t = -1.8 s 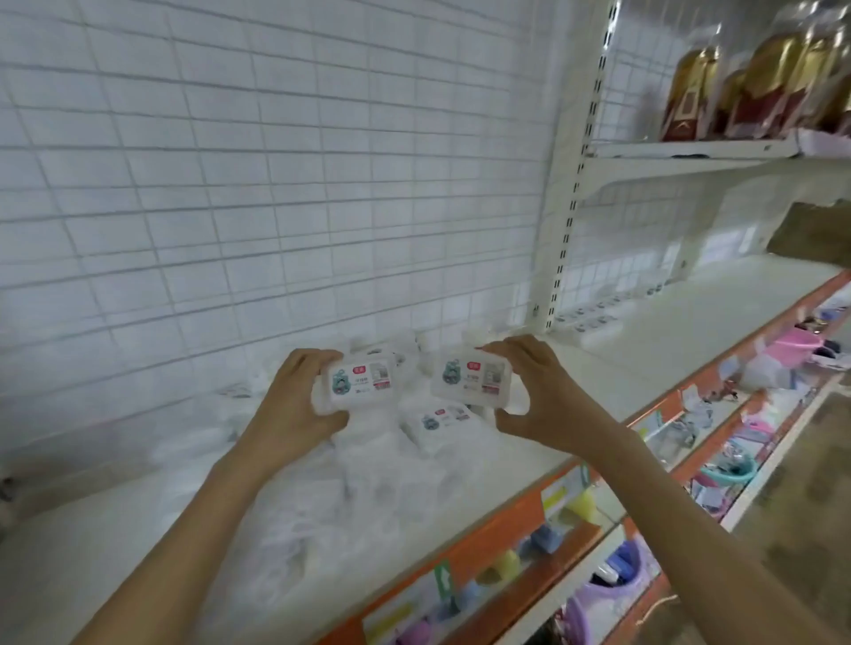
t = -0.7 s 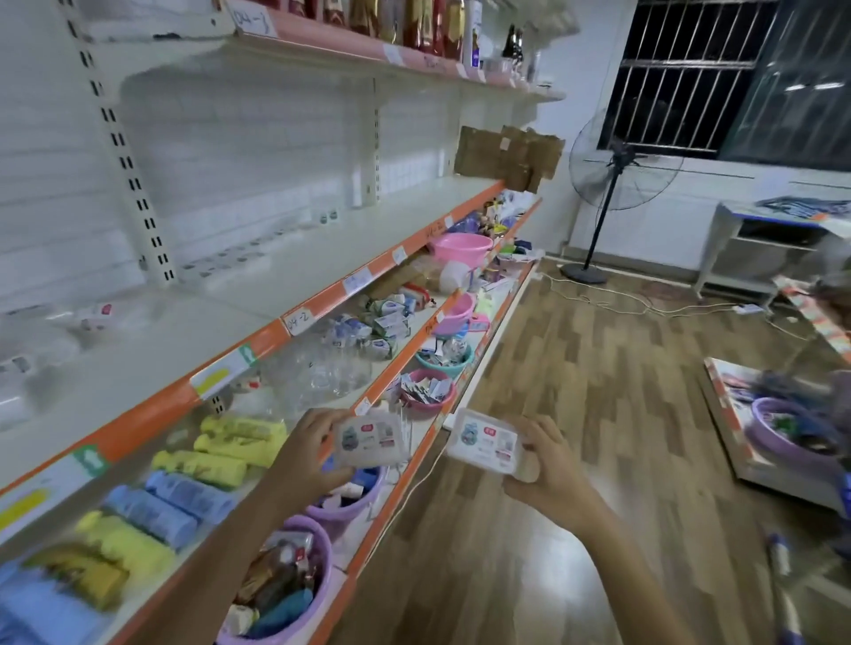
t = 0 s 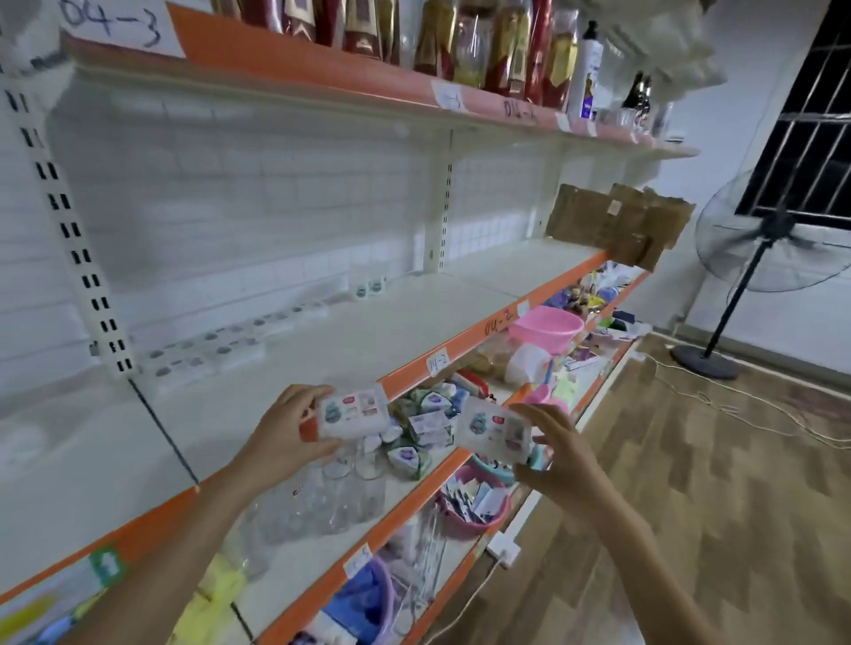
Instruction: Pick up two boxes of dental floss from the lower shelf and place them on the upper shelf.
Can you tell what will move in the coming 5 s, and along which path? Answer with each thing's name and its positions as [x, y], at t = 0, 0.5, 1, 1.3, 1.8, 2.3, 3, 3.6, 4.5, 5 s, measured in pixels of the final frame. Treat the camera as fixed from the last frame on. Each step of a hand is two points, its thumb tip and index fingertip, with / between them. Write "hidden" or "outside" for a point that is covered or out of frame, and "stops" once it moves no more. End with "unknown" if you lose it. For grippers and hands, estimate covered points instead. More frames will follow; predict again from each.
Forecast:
clear dental floss box: [352, 412] [317, 331] [292, 332] [290, 332] [289, 328] [290, 325] [289, 330] [289, 330] hidden hidden
clear dental floss box: [495, 430] [427, 316] [348, 311] [330, 316] [325, 315] [324, 314] [326, 316] [326, 316] hidden hidden
left hand: [344, 446]/[334, 391] [321, 350]/[296, 319] [290, 341]/[271, 321] [288, 345]/[269, 341] [286, 329]/[265, 342] [285, 325]/[266, 335] [298, 333]/[278, 325] [415, 555]/[385, 550] unknown
right hand: [511, 470]/[508, 401] [443, 337]/[427, 301] [368, 326]/[348, 302] [344, 328]/[333, 308] [335, 324]/[330, 310] [336, 322]/[327, 307] [364, 307]/[354, 294] [469, 440]/[439, 429] outside unknown

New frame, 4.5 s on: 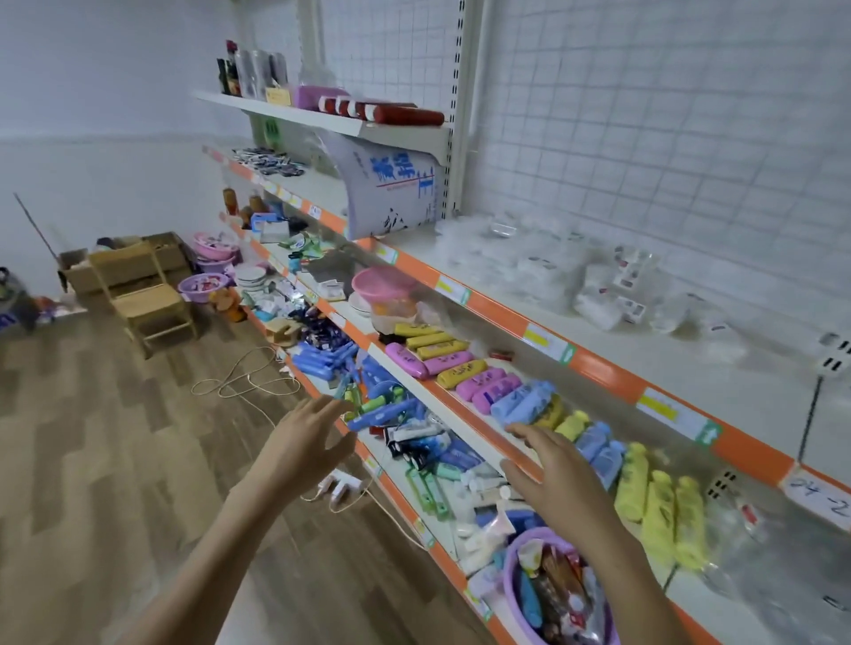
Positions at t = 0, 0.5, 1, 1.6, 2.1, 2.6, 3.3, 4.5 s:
clear dental floss box: hidden hidden hidden [509, 223] [496, 206] [477, 202] [478, 206] [562, 328]
clear dental floss box: hidden hidden hidden [525, 224] [513, 208] [509, 208] [500, 206] [552, 339]
left hand: [354, 435]/[356, 406] [415, 275]/[416, 263] [480, 215]/[487, 205] [500, 232]/[517, 225] [502, 201]/[504, 198] [481, 193]/[485, 199] [471, 223]/[484, 203] [539, 343]/[574, 315]
right hand: [503, 456]/[503, 422] [502, 288]/[504, 267] [544, 225]/[537, 219] [537, 247]/[546, 234] [539, 213]/[537, 222] [546, 198]/[537, 213] [515, 235]/[530, 216] [581, 433]/[633, 401]

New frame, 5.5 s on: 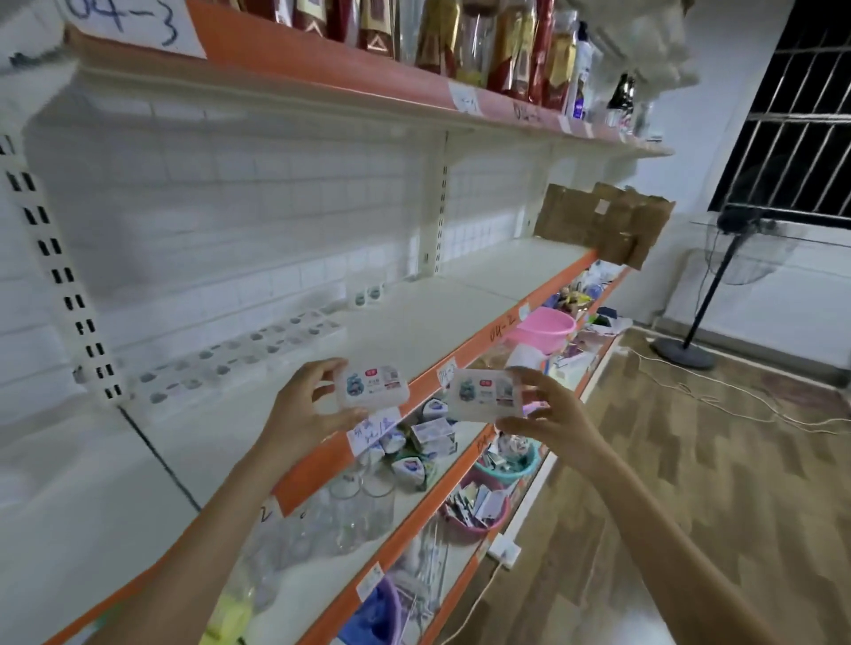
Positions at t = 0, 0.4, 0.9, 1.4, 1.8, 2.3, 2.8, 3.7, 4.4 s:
clear dental floss box: [371, 386] [302, 331] [188, 422] [192, 420] stops
clear dental floss box: [484, 394] [399, 315] [297, 367] [254, 389] stops
left hand: [363, 414]/[349, 363] [304, 357]/[285, 319] [201, 449]/[156, 420] [197, 442]/[154, 425] [190, 437]/[154, 420] [200, 434]/[162, 407] [280, 514]/[254, 499] unknown
right hand: [500, 428]/[505, 375] [412, 336]/[409, 298] [325, 377]/[307, 353] [276, 393]/[260, 365] [271, 389]/[263, 371] [274, 390]/[265, 364] [418, 415]/[399, 397] unknown

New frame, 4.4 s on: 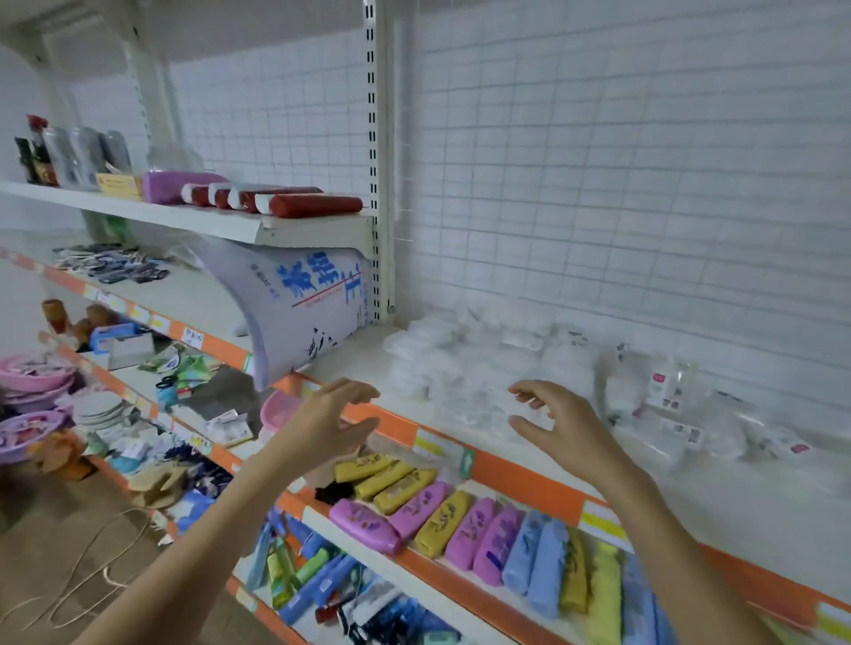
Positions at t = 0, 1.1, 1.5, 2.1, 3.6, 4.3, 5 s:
clear dental floss box: hidden [441, 346] [420, 336] [479, 424] outside outside outside
clear dental floss box: hidden [486, 363] [473, 362] [558, 483] hidden outside outside
left hand: [378, 423]/[375, 399] [428, 352]/[437, 341] [416, 319]/[417, 324] [464, 418]/[480, 396] outside outside outside
right hand: [509, 419]/[506, 392] [483, 376]/[497, 363] [492, 350]/[494, 359] [571, 508]/[593, 472] unknown

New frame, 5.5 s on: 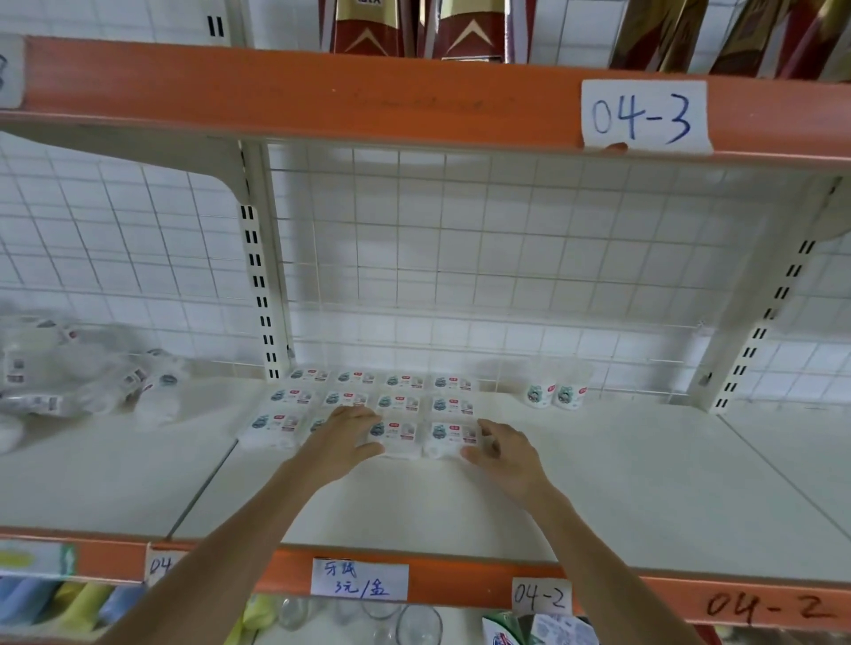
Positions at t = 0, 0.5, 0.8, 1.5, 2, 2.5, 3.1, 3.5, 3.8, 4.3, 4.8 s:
left hand: [385, 440]/[382, 407] [380, 443]/[380, 409] [319, 629]/[334, 596] unknown
right hand: [463, 447]/[476, 419] [465, 466]/[476, 435] outside outside outside outside outside outside outside outside outside

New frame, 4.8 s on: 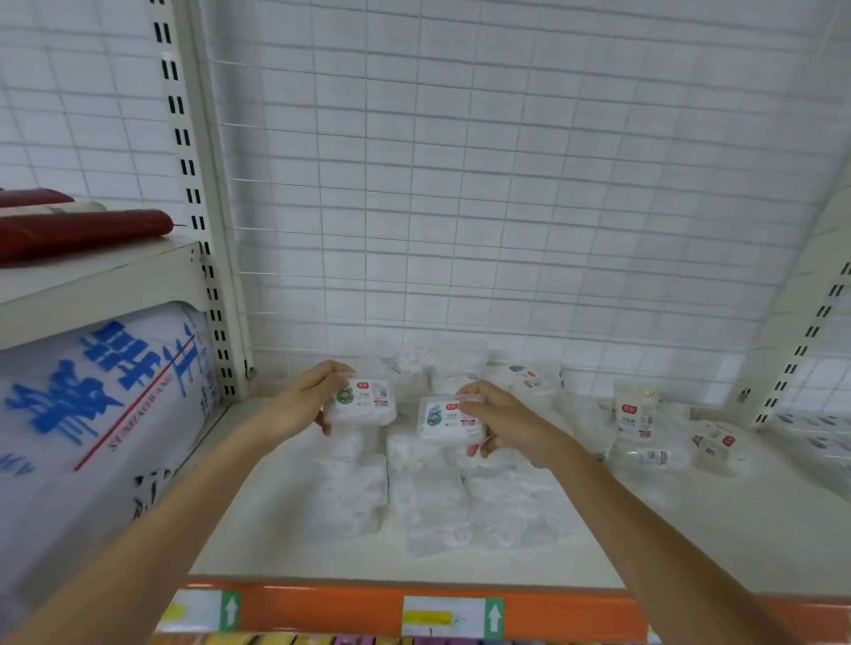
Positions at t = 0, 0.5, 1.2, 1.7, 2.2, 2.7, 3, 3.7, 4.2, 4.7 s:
clear dental floss box: [360, 400] [350, 417] [405, 439] outside outside outside outside outside outside outside
clear dental floss box: [451, 419] [434, 424] [546, 467] outside hidden hidden outside outside outside outside
left hand: [345, 375]/[357, 383] [341, 439]/[338, 391] [394, 478]/[398, 406] outside outside outside outside outside outside outside
right hand: [459, 406]/[454, 401] [447, 457]/[445, 405] [561, 499]/[562, 430] outside unknown

